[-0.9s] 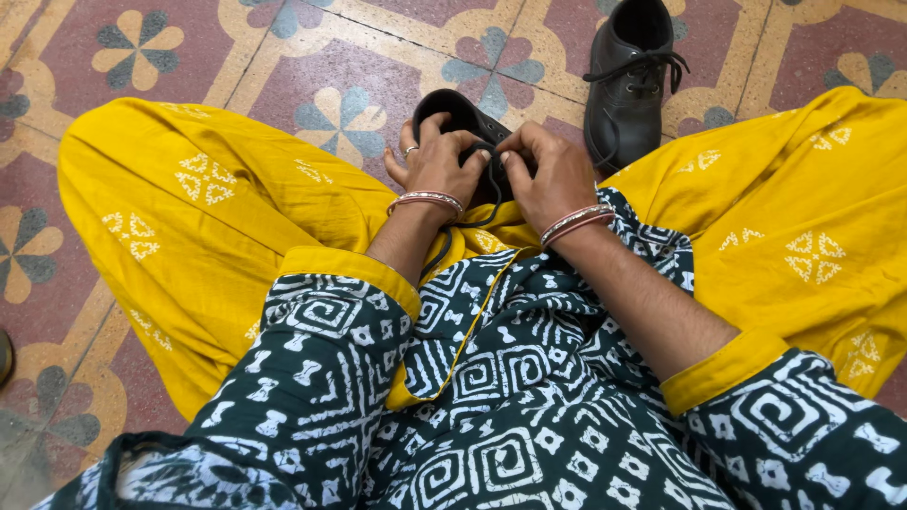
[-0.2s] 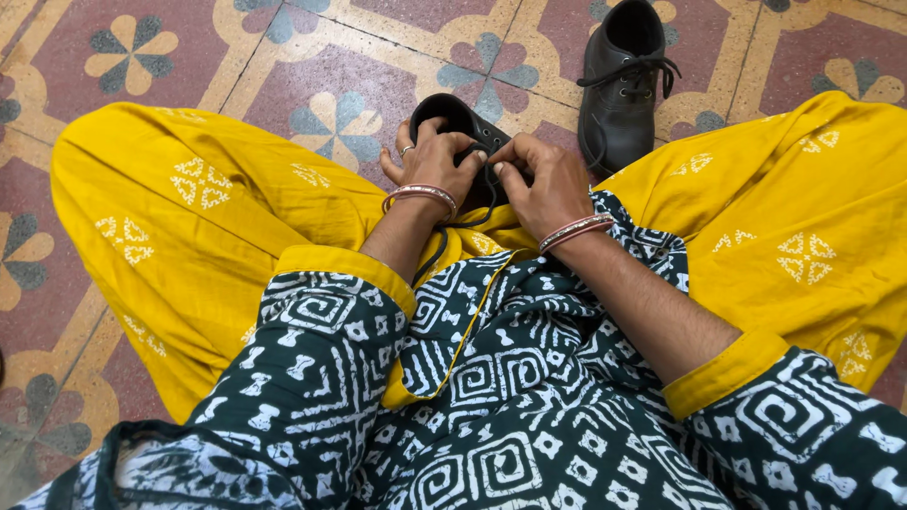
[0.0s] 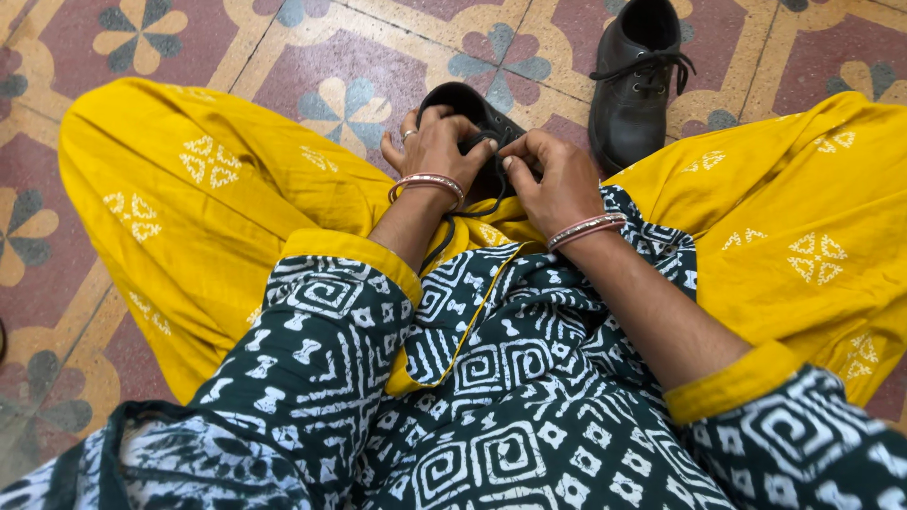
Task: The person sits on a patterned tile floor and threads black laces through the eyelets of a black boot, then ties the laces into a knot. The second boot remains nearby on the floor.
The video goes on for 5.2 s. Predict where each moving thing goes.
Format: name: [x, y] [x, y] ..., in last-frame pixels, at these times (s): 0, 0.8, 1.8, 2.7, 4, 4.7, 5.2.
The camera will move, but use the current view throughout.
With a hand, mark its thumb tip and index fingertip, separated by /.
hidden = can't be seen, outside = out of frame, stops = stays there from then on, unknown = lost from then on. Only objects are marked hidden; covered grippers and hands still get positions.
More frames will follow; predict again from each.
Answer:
black shoelace: [499, 167] [523, 105] [476, 111] [496, 142] [481, 149] stops
left hand: [493, 148]/[474, 137] [465, 101]/[459, 112] [443, 92]/[454, 94] [497, 134]/[503, 166] [468, 157]/[463, 146] stops
right hand: [506, 162]/[508, 157] [662, 92]/[645, 123] [487, 141]/[483, 139] [503, 156]/[507, 143] [487, 135]/[481, 133] stops

